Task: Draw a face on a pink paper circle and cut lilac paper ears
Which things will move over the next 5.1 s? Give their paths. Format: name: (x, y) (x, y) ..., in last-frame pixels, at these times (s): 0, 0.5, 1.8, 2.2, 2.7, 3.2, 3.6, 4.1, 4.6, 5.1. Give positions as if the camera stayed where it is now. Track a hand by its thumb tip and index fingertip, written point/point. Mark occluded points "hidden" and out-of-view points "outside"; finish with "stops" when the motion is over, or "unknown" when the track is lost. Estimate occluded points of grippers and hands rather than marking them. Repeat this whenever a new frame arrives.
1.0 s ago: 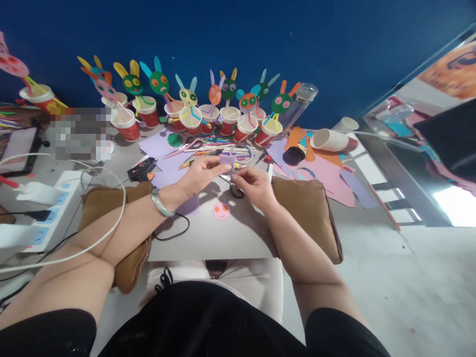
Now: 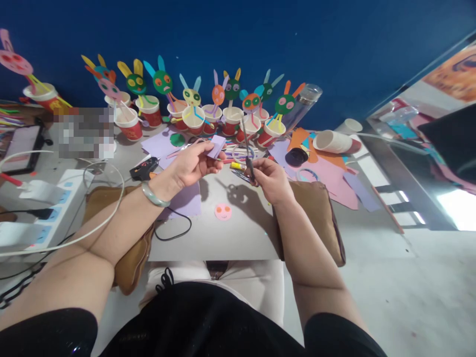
black-handled scissors: (249, 161) (251, 168) (247, 176) (244, 181) stops
left hand: (216, 142)/(219, 150) (210, 127)/(219, 146) (217, 155)/(223, 143) (215, 148)/(222, 141) stops
right hand: (245, 169)/(249, 168) (266, 182)/(243, 181) (253, 188)/(242, 189) (251, 194)/(242, 196) (248, 194)/(240, 196) stops

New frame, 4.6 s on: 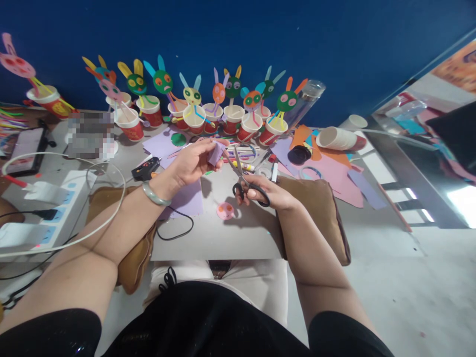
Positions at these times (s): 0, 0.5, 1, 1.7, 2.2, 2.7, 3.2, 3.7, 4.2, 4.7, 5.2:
black-handled scissors: (243, 180) (243, 181) (243, 182) (243, 181) (242, 182) (244, 182) (246, 177) (249, 175) (253, 167) (261, 166) (258, 167)
small lilac paper piece: (216, 154) (216, 154) (216, 154) (216, 154) (216, 154) (222, 159) (221, 161) (221, 161) (235, 173) (238, 170) (233, 166)
left hand: (219, 144)/(226, 143) (218, 145)/(226, 145) (218, 143)/(226, 144) (218, 142)/(225, 145) (219, 145)/(225, 146) (232, 170)/(232, 162) (233, 171)/(226, 172) (231, 172)/(228, 169) (234, 176)/(242, 174) (231, 154)/(237, 153) (241, 168)/(242, 170)
right hand: (247, 194)/(244, 195) (247, 194)/(245, 195) (248, 195)/(245, 196) (248, 194)/(245, 196) (245, 194)/(243, 197) (252, 193)/(242, 198) (255, 181)/(251, 195) (255, 176)/(257, 191) (241, 171)/(242, 176) (236, 178)/(250, 171) (235, 180)/(251, 174)

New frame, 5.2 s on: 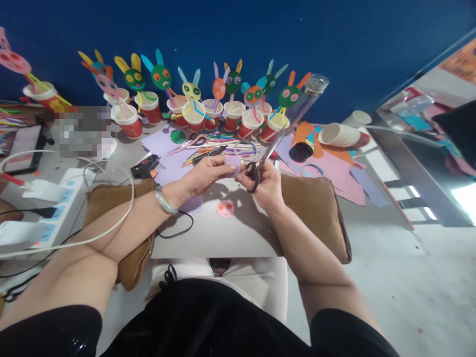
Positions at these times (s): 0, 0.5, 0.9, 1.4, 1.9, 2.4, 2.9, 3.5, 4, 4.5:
black-handled scissors: (259, 165) (261, 183) (256, 189) (257, 190) (256, 191) (255, 191) (255, 190) (254, 189) stops
small lilac paper piece: (233, 164) (223, 158) (219, 163) (218, 164) (218, 165) (218, 166) (218, 166) (217, 161) stops
left hand: (241, 165)/(242, 167) (227, 158)/(222, 166) (223, 163)/(221, 172) (222, 164)/(219, 174) (223, 166)/(217, 176) (222, 166)/(217, 176) (223, 167)/(216, 177) (224, 164)/(215, 172) (225, 163)/(217, 170) (228, 166)/(221, 172)
right hand: (235, 177)/(251, 171) (275, 197)/(255, 201) (273, 208)/(254, 210) (274, 212)/(255, 212) (273, 212)/(254, 212) (273, 212)/(256, 213) (273, 212)/(256, 214) (269, 208)/(255, 210) (262, 203)/(253, 205) (263, 202)/(255, 205)

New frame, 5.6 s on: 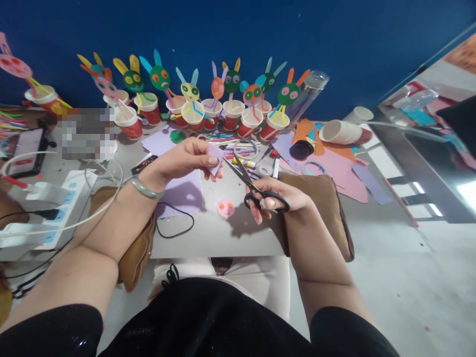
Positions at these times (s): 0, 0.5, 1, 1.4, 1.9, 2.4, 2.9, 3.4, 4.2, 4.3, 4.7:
black-handled scissors: (254, 186) (253, 186) (250, 185) (240, 186) (242, 180) (255, 164) (241, 170) (240, 174) stops
small lilac paper piece: (216, 159) (215, 159) (221, 159) (224, 168) (225, 166) (226, 169) (214, 160) (221, 162) (224, 158) (224, 157) (223, 161)
left hand: (222, 162)/(215, 170) (222, 162)/(215, 170) (228, 169)/(222, 173) (231, 178)/(225, 179) (231, 175)/(224, 178) (228, 177)/(223, 181) (213, 165)/(205, 166) (227, 173)/(222, 169) (225, 163)/(221, 170) (223, 164)/(219, 169) (226, 170)/(219, 167)
right hand: (267, 204)/(254, 206) (266, 204)/(254, 206) (258, 199)/(253, 201) (252, 192)/(242, 198) (255, 181)/(249, 196) (249, 168)/(253, 177) (245, 175)/(250, 171) (244, 177)/(241, 171) (236, 172)/(239, 178) (235, 173)/(239, 179) (235, 167)/(235, 170)

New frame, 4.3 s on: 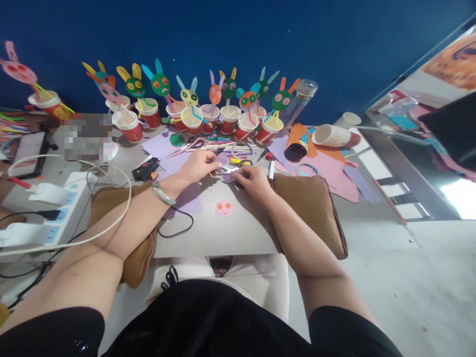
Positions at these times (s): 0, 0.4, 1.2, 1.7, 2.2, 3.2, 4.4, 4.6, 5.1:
small lilac paper piece: (222, 159) (221, 163) (224, 159) (233, 170) (231, 171) (231, 172) (230, 169) stops
left hand: (221, 165)/(218, 170) (224, 171)/(218, 168) (224, 163)/(226, 164) (235, 173)/(234, 176) (231, 170)/(232, 175) (231, 171)/(229, 170) (230, 171)/(229, 163) (233, 167)/(227, 163) (239, 167)/(231, 173)
right hand: (233, 174)/(236, 180) (232, 169)/(233, 172) (234, 168)/(235, 167) (233, 169)/(236, 173) (236, 171)/(230, 170) (233, 171)/(236, 170) (231, 172)/(235, 176) stops

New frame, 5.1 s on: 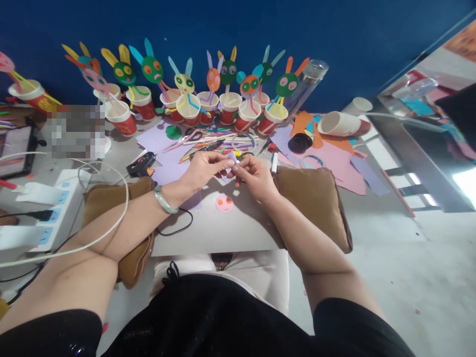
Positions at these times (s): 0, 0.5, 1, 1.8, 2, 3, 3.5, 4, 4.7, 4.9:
small lilac paper piece: (232, 161) (235, 168) (236, 173) (233, 169) (232, 168) (232, 166) (231, 162) (231, 167) (227, 163) (222, 161)
left hand: (241, 161)/(232, 168) (240, 169)/(232, 173) (245, 172)/(233, 176) (242, 170)/(232, 175) (238, 170)/(229, 175) (232, 165)/(228, 171) (232, 162)/(227, 170) (230, 168)/(226, 171) (223, 168)/(222, 169) (220, 159)/(218, 160)
right hand: (230, 166)/(239, 171) (238, 159)/(241, 165) (236, 163)/(241, 170) (234, 163)/(238, 170) (233, 163)/(237, 168) (232, 165)/(236, 169) (231, 167)/(236, 173) (230, 169)/(235, 173) (234, 164)/(240, 169) (237, 161)/(243, 166)

